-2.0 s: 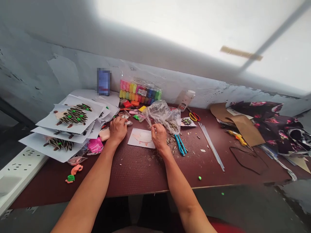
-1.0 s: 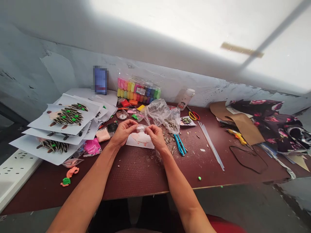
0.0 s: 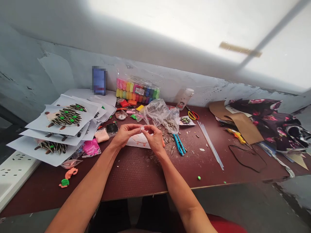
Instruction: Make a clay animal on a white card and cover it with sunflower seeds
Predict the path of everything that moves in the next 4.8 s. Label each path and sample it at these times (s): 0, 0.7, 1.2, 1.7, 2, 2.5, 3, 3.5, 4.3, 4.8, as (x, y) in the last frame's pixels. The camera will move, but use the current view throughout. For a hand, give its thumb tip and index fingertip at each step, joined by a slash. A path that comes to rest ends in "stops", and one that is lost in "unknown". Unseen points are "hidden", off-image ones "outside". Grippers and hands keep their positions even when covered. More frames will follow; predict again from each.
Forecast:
small clear bag of white clay: (142, 129) (140, 130) (124, 121) (140, 128) (142, 130) (141, 129) (141, 126) (140, 130) (127, 128) (117, 129)
left hand: (143, 129)/(142, 127) (143, 129)/(140, 128) (126, 119)/(126, 118) (142, 125)/(143, 125) (144, 129)/(144, 125) (143, 129)/(141, 128) (141, 127)/(140, 123) (142, 130)/(143, 126) (128, 126)/(129, 125) (119, 121)/(118, 119)
right hand: (142, 129)/(142, 128) (142, 131)/(141, 133) (147, 125)/(146, 126) (143, 127)/(143, 128) (143, 128)/(142, 129) (144, 128)/(143, 130) (146, 126)/(143, 123) (144, 129)/(141, 130) (149, 132)/(147, 134) (142, 131)/(142, 135)

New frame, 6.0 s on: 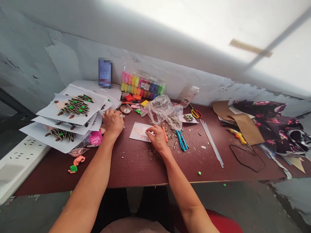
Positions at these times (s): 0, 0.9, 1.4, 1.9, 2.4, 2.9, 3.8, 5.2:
left hand: (121, 116)/(124, 114) (131, 123)/(137, 123) stops
right hand: (146, 132)/(145, 133) (143, 133)/(141, 132) (146, 136)/(141, 134) (147, 136)/(141, 133) (143, 137)/(139, 136) (147, 136)/(141, 133) (146, 137)/(140, 134) (145, 137)/(142, 131)

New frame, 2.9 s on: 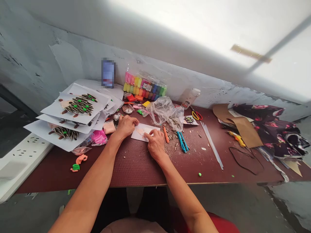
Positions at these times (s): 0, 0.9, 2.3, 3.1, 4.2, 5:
right hand: (149, 136)/(143, 134) (148, 137)/(141, 134) (147, 137)/(144, 131) (147, 139)/(145, 134) (140, 140)/(141, 136) (143, 137)/(143, 133)

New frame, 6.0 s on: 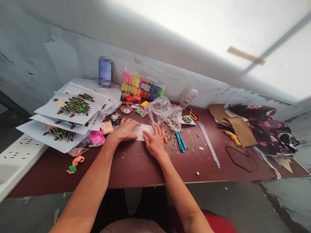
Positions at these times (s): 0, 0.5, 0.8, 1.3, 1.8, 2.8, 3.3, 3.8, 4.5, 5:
left hand: (135, 135)/(140, 126) (135, 135)/(139, 126) (135, 136)/(139, 126) (135, 136)/(139, 127) (134, 136)/(139, 126) (132, 122)/(139, 117) (140, 136)/(146, 124) (140, 136)/(146, 122) (139, 136)/(145, 121) (135, 136)/(144, 123)
right hand: (144, 135)/(143, 131) (144, 136)/(143, 132) (147, 139)/(145, 133) (146, 140)/(145, 135) (151, 139)/(150, 134) (155, 130)/(149, 127) (153, 131)/(149, 130) (151, 131)/(147, 130) (145, 130)/(142, 129) (147, 132)/(142, 131)

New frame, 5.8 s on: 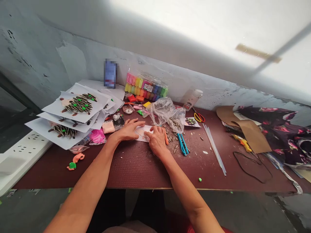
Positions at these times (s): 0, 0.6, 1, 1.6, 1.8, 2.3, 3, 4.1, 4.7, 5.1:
small clear bag of white clay: (116, 116) (116, 116) (116, 116) (116, 116) (116, 116) (116, 116) (116, 116) (147, 125) (150, 130) (151, 130)
white card with orange outline: (143, 133) (142, 133) (142, 133) (142, 133) (142, 133) (142, 133) (144, 132) (147, 138) stops
left hand: (135, 136)/(146, 124) (135, 135)/(144, 124) (135, 136)/(144, 124) (135, 135)/(144, 124) (135, 135)/(144, 124) (135, 135)/(144, 125) (131, 121)/(138, 114) (146, 126)/(152, 120) (149, 130)/(149, 128) (151, 132)/(151, 129)
right hand: (148, 134)/(144, 134) (146, 136)/(140, 135) (147, 136)/(141, 135) (145, 138)/(139, 137) (146, 138)/(138, 136) (147, 137)/(140, 133) (151, 135)/(144, 130) (150, 129)/(148, 128) (153, 127)/(152, 130) (153, 127)/(154, 134)

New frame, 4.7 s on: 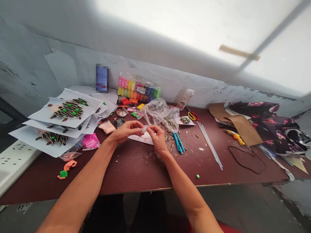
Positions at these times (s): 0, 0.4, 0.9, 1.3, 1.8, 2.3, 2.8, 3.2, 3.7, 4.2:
small clear bag of white clay: (144, 129) (146, 130) (143, 128) (143, 130) (144, 131) (143, 130) (147, 131) (146, 131) (135, 122) (124, 123)
left hand: (144, 130)/(143, 128) (146, 131)/(146, 129) (146, 127)/(141, 126) (145, 131)/(144, 127) (146, 130)/(142, 128) (146, 129)/(141, 127) (148, 132)/(148, 129) (147, 132)/(146, 132) (136, 122)/(136, 124) (118, 120)/(122, 120)

